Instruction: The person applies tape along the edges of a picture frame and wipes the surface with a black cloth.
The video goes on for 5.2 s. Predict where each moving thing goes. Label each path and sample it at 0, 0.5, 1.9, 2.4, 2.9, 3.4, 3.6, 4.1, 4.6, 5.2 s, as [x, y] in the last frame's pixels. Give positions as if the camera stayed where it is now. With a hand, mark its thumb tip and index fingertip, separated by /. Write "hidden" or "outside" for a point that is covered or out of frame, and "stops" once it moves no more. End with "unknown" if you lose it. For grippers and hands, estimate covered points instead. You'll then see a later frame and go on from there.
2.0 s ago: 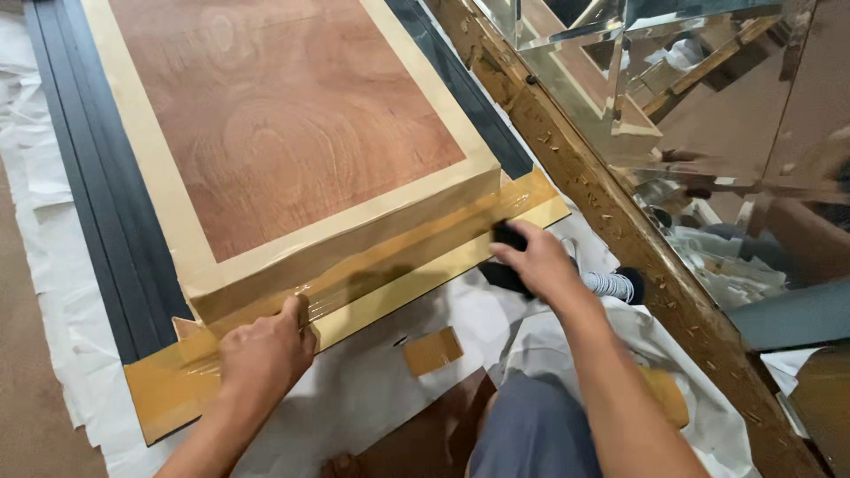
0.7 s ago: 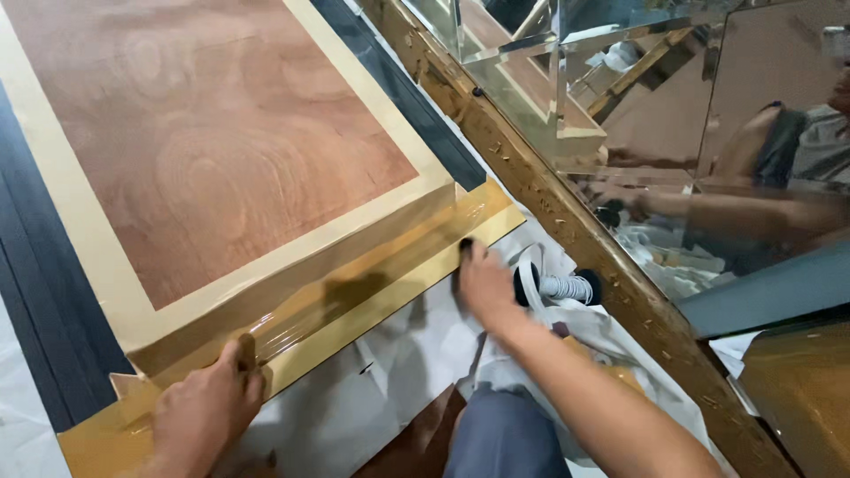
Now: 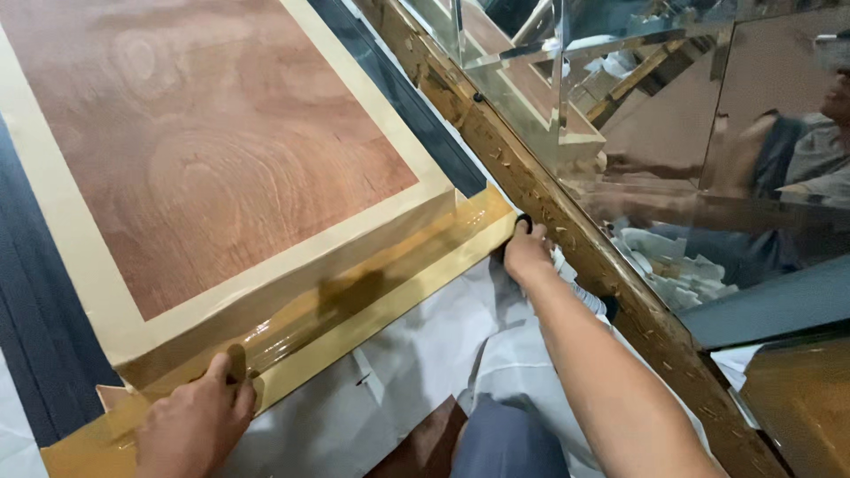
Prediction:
black cloth: [515, 231] [515, 219] [362, 328] [491, 218] [464, 255] [279, 388] [316, 359] [442, 278] [438, 278] [314, 377]
nearly empty tan tape roll: [238, 368] [235, 367] [232, 367] [223, 366] [225, 369] [215, 385] [216, 384] [213, 407] [212, 391] [240, 374]
left hand: [250, 388]/[224, 384] [240, 388]/[219, 390] [242, 383]/[225, 382] [240, 380]/[215, 385] [239, 377]/[223, 388] [235, 394]/[219, 391] [235, 391]/[217, 392] [245, 414]/[225, 418] [234, 404]/[216, 388] [249, 377]/[238, 372]
right hand: [524, 229]/[526, 222] [516, 228]/[517, 216] [372, 360]/[358, 355] [494, 226]/[490, 211] [476, 273]/[467, 256] [297, 418]/[281, 388] [344, 392]/[333, 375] [439, 291]/[442, 279] [441, 293]/[443, 278] [327, 400]/[300, 377]

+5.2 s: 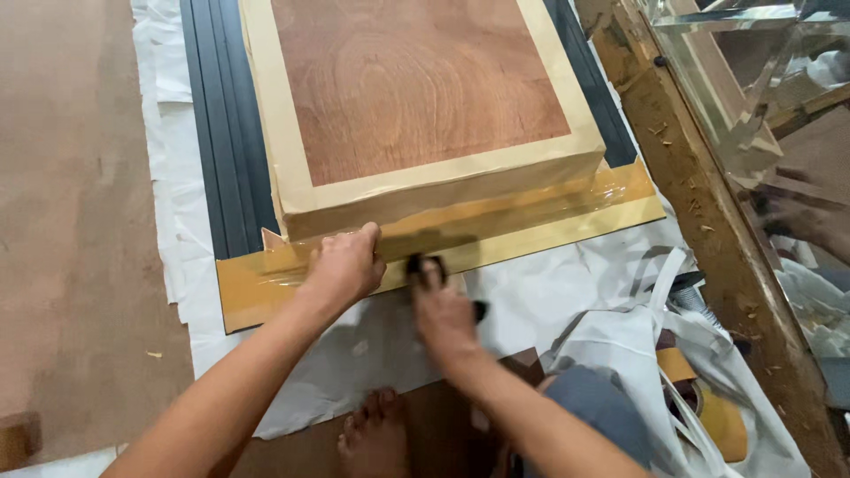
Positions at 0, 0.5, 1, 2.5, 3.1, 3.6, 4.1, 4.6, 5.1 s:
black cloth: [433, 276] [424, 283] [418, 389] [418, 389] [418, 389] [418, 389] [418, 389] [418, 389] hidden
nearly empty tan tape roll: [369, 255] [346, 276] [340, 277] [344, 279] [324, 279] [288, 273] [387, 310] [451, 270] [548, 23]
small razor blade: [360, 348] [360, 348] [360, 348] [375, 265] [386, 304] hidden hidden hidden hidden
left hand: [376, 260]/[368, 253] [357, 261]/[345, 260] [345, 293]/[338, 267] [344, 300]/[344, 266] [324, 307]/[319, 265] [294, 292]/[268, 260] [401, 329]/[384, 334] [456, 275]/[456, 278] outside
right hand: [429, 304]/[410, 278] [415, 305]/[411, 287] [360, 355]/[375, 349] [379, 271]/[377, 264] [386, 312]/[384, 309] [349, 321]/[360, 277] [408, 270]/[388, 266] [469, 206]/[451, 238] outside/[563, 7]

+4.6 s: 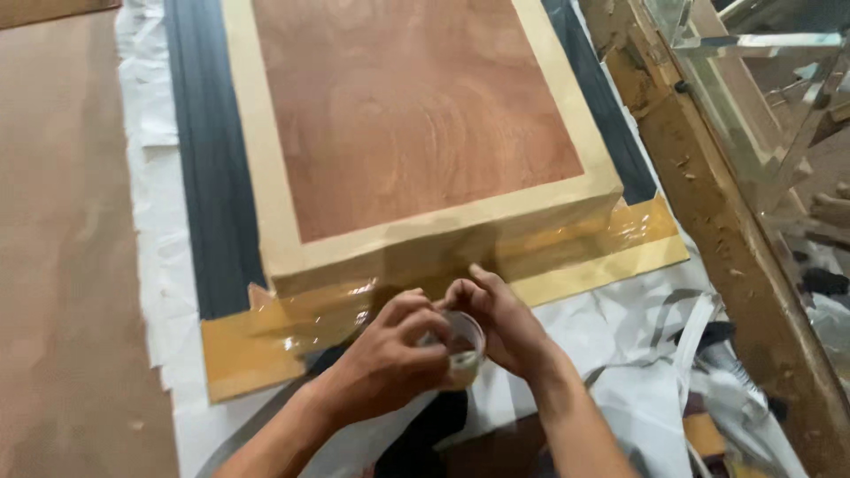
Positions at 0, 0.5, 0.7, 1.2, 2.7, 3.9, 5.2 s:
nearly empty tan tape roll: [452, 348] [561, 112] outside hidden hidden hidden hidden
left hand: [455, 364]/[456, 365] outside/[620, 0] unknown
right hand: [471, 266]/[452, 303] outside/[578, 77] outside unknown

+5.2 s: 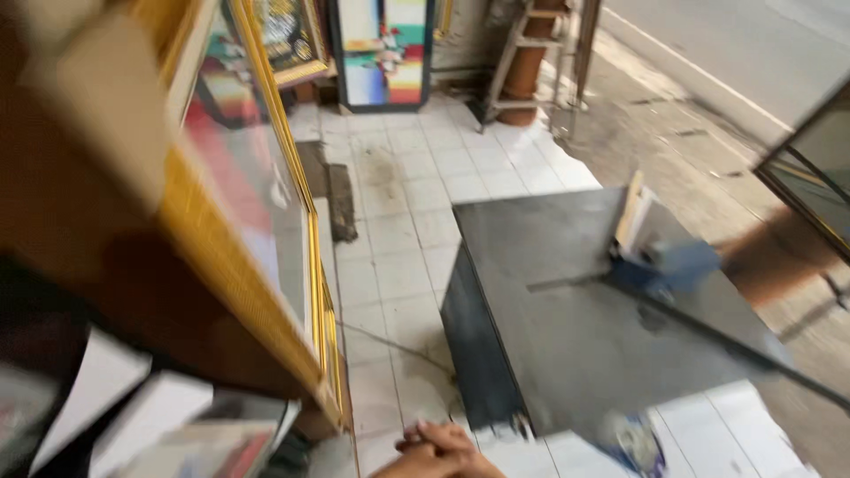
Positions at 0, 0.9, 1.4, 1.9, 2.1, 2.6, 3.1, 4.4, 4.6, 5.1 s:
right hand: [435, 435]/[415, 423] [376, 237]/[362, 231] [345, 107]/[344, 117] [297, 144]/[296, 146] [209, 92]/[214, 98] [100, 76]/[103, 84] outside outside outside outside

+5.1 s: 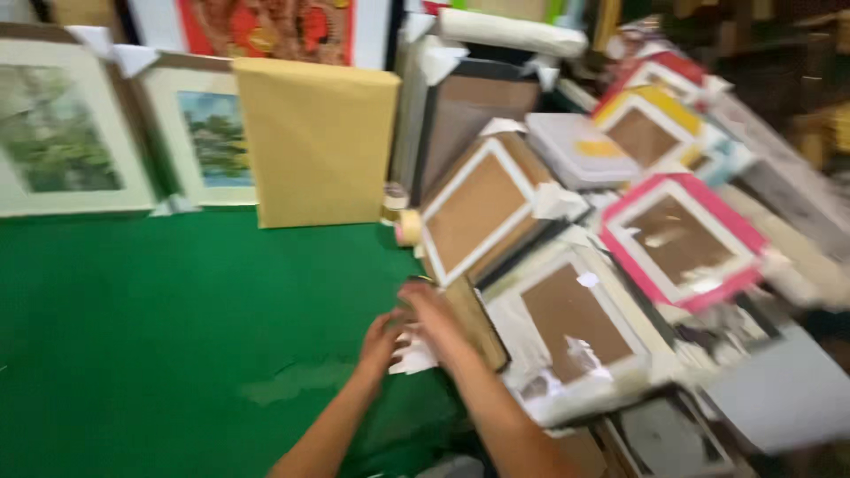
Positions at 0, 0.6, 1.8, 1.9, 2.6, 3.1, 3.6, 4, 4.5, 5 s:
full tan tape roll: [408, 228] [383, 229] outside outside hidden hidden hidden hidden hidden hidden
left hand: [400, 328]/[397, 315] [303, 334]/[309, 328] outside outside unknown
right hand: [397, 292]/[399, 289] [375, 241]/[380, 237] outside unknown

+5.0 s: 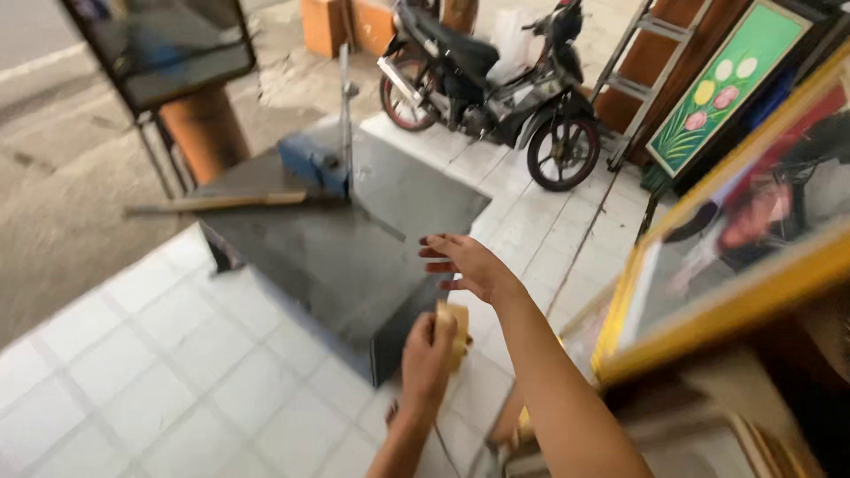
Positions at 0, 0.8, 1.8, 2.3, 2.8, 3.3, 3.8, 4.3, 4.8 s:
full tan tape roll: [453, 336] [541, 138] [779, 123] outside outside outside outside outside outside
left hand: [447, 316]/[452, 335] [550, 128]/[549, 135] [777, 125]/[779, 134] outside outside outside outside outside outside
right hand: [429, 236]/[419, 245] [545, 132]/[546, 131] [786, 112]/[788, 117] outside outside outside outside outside outside

